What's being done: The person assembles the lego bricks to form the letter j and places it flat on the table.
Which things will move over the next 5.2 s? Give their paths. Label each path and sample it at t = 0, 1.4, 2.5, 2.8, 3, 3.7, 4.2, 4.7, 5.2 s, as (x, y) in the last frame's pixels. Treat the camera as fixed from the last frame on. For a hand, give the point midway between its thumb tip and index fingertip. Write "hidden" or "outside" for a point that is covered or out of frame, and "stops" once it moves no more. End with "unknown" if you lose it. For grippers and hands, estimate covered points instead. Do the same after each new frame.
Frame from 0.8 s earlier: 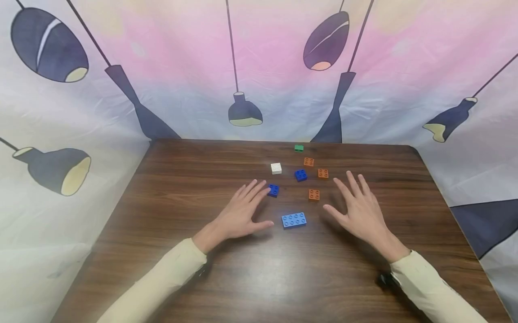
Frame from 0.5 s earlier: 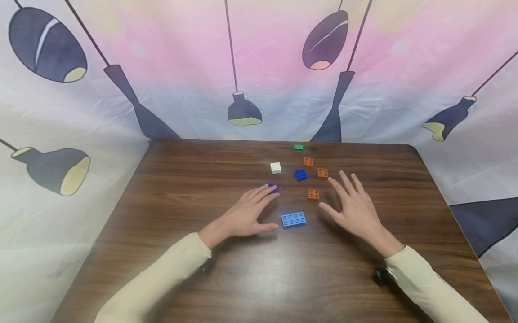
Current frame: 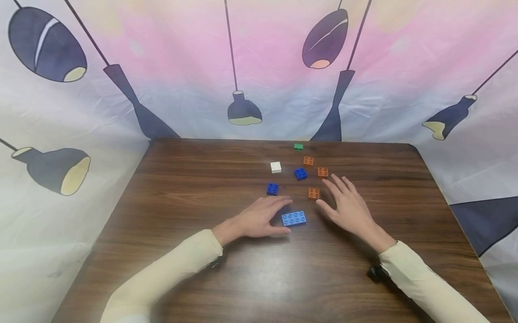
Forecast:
long light blue lego brick: (294, 218) (295, 214) (296, 207) stops
square orange lego brick: (313, 193) (313, 193) (312, 193) (313, 195) (312, 197) (309, 203) stops
right hand: (315, 191) (308, 194) (306, 194) (306, 197) (305, 198) (302, 204) stops

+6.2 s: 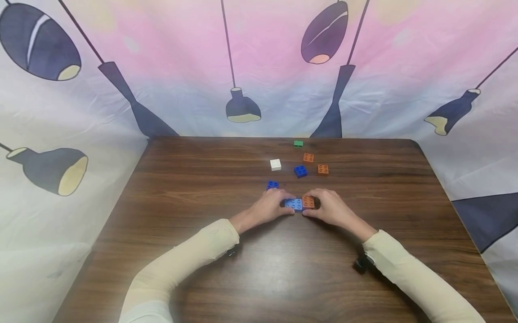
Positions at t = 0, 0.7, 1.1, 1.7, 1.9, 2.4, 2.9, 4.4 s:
square dark blue lego brick: (273, 186) (273, 186) (273, 186) (272, 186) (272, 186) (273, 188) (276, 190) (284, 201)
left hand: (290, 206) (283, 193) (274, 188) (269, 187) (268, 187) (269, 189) (273, 190) (280, 203)

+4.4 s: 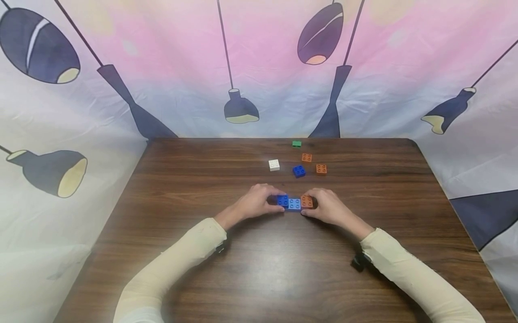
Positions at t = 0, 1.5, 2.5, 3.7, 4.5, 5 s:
left hand: (279, 203) (279, 203) (280, 203) (280, 204) (294, 205) (297, 204)
right hand: (296, 205) (296, 205) (296, 205) (296, 206) (304, 203) (315, 188)

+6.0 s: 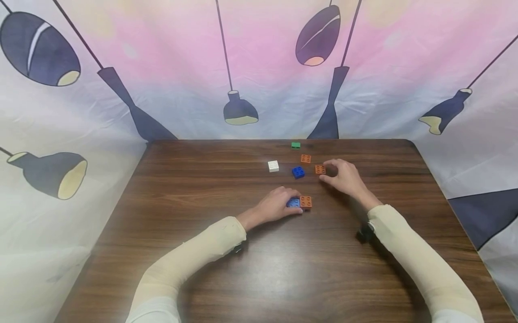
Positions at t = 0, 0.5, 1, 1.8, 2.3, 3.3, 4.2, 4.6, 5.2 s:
square orange lego brick: (320, 170) (320, 170) (320, 169) (322, 173) (319, 178) (309, 193) (307, 197) stops
right hand: (317, 170) (314, 169) (313, 169) (314, 173) (310, 178) (300, 195) (298, 199) stops

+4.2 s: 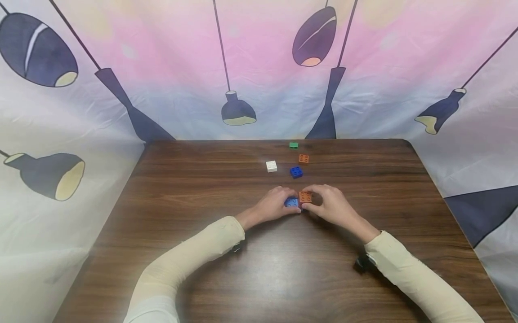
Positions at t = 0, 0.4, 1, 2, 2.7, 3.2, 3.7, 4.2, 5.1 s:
right hand: (297, 199) (296, 199) (297, 200) (300, 192) (301, 173) (294, 171) (290, 170) (288, 171) (293, 172)

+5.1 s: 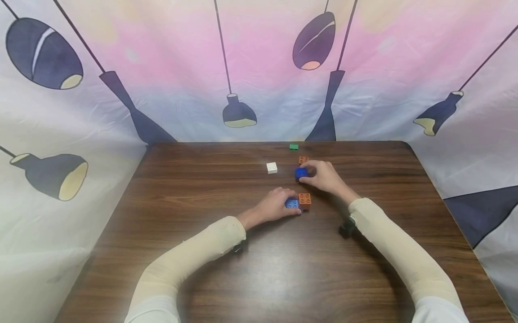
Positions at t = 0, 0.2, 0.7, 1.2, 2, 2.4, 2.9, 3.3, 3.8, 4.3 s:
square dark blue lego brick: (301, 173) (303, 172) (306, 177) (306, 188) (306, 194) stops
right hand: (294, 173) (295, 173) (298, 177) (298, 189) (297, 196) stops

